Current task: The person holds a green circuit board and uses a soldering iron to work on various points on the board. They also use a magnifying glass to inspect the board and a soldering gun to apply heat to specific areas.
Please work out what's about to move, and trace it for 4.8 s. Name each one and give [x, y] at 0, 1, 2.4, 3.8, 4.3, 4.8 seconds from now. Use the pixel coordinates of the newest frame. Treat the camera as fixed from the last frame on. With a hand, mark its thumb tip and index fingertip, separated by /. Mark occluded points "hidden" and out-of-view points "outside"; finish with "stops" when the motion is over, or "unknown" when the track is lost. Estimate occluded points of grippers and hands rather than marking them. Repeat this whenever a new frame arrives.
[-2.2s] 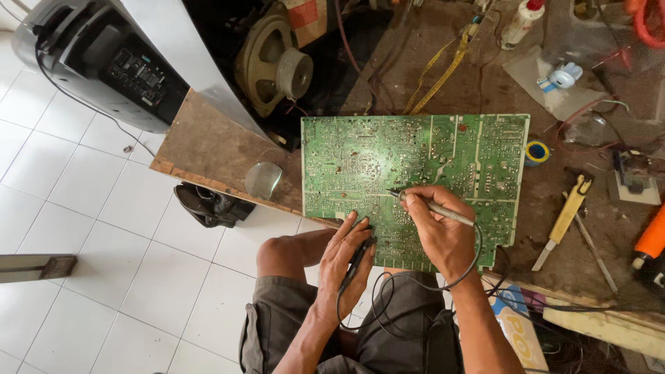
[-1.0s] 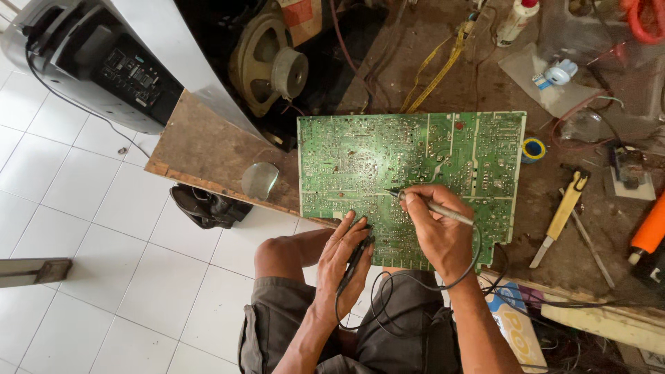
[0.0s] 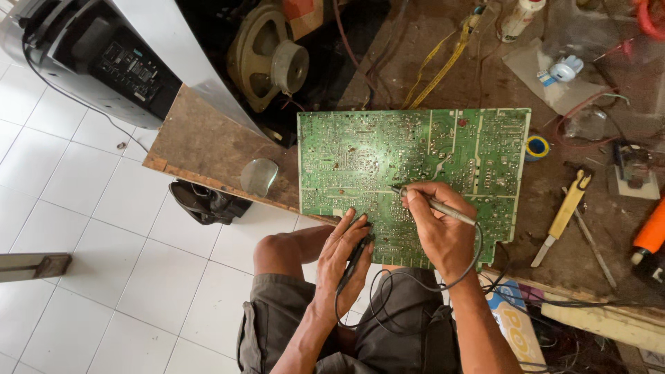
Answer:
grey multimeter test probe: [436, 205] [429, 205] [428, 206] [424, 206] [416, 215] [412, 216]
right hand: [413, 197]/[407, 197] [407, 201]/[402, 199] [404, 201]/[400, 200] [401, 202]/[397, 198] [395, 204]/[391, 200] [392, 207]/[389, 203]

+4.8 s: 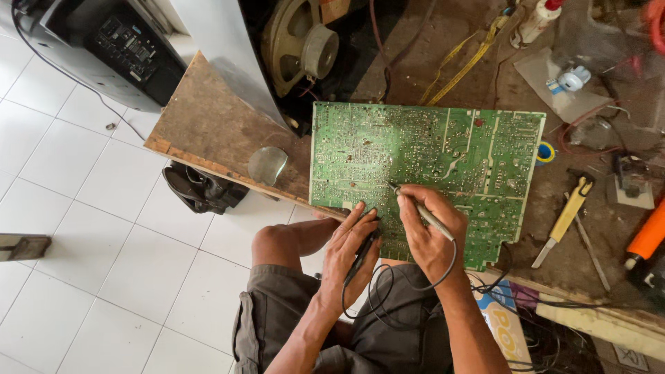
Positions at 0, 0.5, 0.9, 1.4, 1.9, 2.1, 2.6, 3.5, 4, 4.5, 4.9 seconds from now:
grey multimeter test probe: [425, 212] [410, 219] [405, 220] [401, 225] [393, 219] [388, 224] [394, 229] [396, 233] [393, 237] stops
black multimeter test probe: [361, 255] [327, 275] [271, 282] [277, 280] stops
left hand: [378, 245]/[381, 233] [345, 263]/[344, 248] [285, 278]/[285, 268] [290, 277]/[292, 266] stops
right hand: [405, 202]/[402, 198] [393, 210]/[397, 197] [390, 212]/[392, 202] [384, 214]/[385, 205] [376, 213]/[379, 201] [375, 214]/[377, 199] [379, 220]/[381, 206] [381, 224]/[383, 212] [379, 228]/[383, 214] stops

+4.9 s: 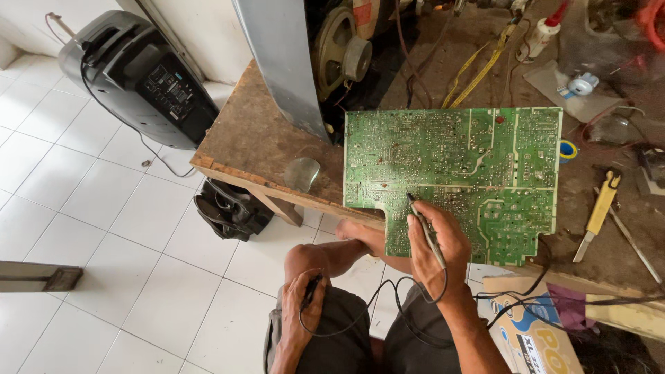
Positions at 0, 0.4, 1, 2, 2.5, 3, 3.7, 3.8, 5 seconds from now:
grey multimeter test probe: [428, 233] [435, 236] [435, 237] [443, 237] [445, 239] [439, 242] [429, 246] [438, 260] [439, 306]
black multimeter test probe: [311, 290] [310, 291] [310, 292] [312, 293] [310, 295] [311, 295] [319, 242] [325, 220] [332, 196]
left hand: [325, 286]/[324, 279] [326, 286]/[325, 279] [324, 287]/[325, 281] [327, 290]/[323, 280] [324, 290]/[322, 284] [322, 292]/[320, 284] [340, 231]/[337, 219] [346, 210]/[344, 195] [353, 189]/[354, 184]
right hand: [415, 225]/[417, 212] [418, 225]/[420, 213] [420, 226]/[420, 215] [432, 221]/[433, 208] [427, 227]/[426, 211] [418, 231]/[421, 212] [416, 239]/[414, 220] [423, 252]/[422, 231] [428, 293]/[424, 285]

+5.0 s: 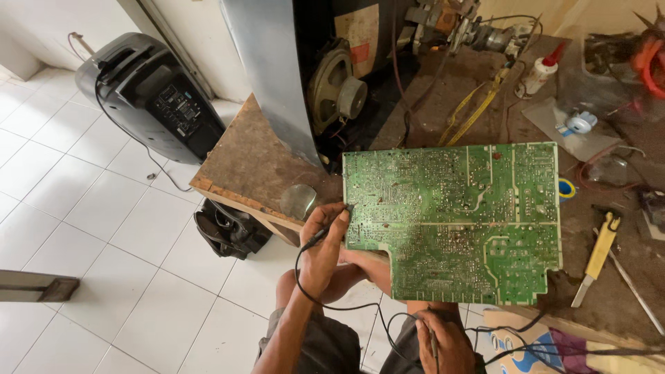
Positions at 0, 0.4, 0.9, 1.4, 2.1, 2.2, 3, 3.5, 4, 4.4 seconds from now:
black multimeter test probe: [325, 228] [339, 237] [355, 246] [355, 247] [355, 248] [355, 248] [355, 247] [355, 248] [356, 247] [350, 271]
left hand: [346, 222]/[347, 216] [357, 226]/[353, 211] [371, 239]/[369, 224] [370, 239]/[369, 225] [371, 240]/[370, 225] [371, 240]/[370, 225] [371, 240]/[370, 226] [371, 240]/[370, 226] [371, 240]/[370, 226] [366, 259]/[365, 246]

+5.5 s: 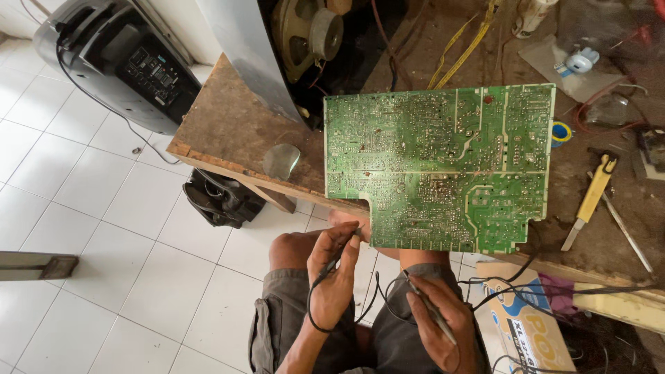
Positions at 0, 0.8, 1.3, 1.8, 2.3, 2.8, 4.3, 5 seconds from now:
grey multimeter test probe: [432, 311] hidden hidden [328, 282] [331, 289] stops
black multimeter test probe: [336, 259] [325, 276] [321, 284] [336, 269] [340, 275] stops
orange soldering iron: hidden outside outside [601, 276] [476, 245] [468, 247] [465, 251] [463, 250]
left hand: [355, 245]/[357, 234] [377, 244]/[378, 242] [337, 268]/[347, 266] [343, 271]/[348, 266] [348, 277]/[351, 277] stops
right hand: [414, 301]/[412, 285] outside unknown

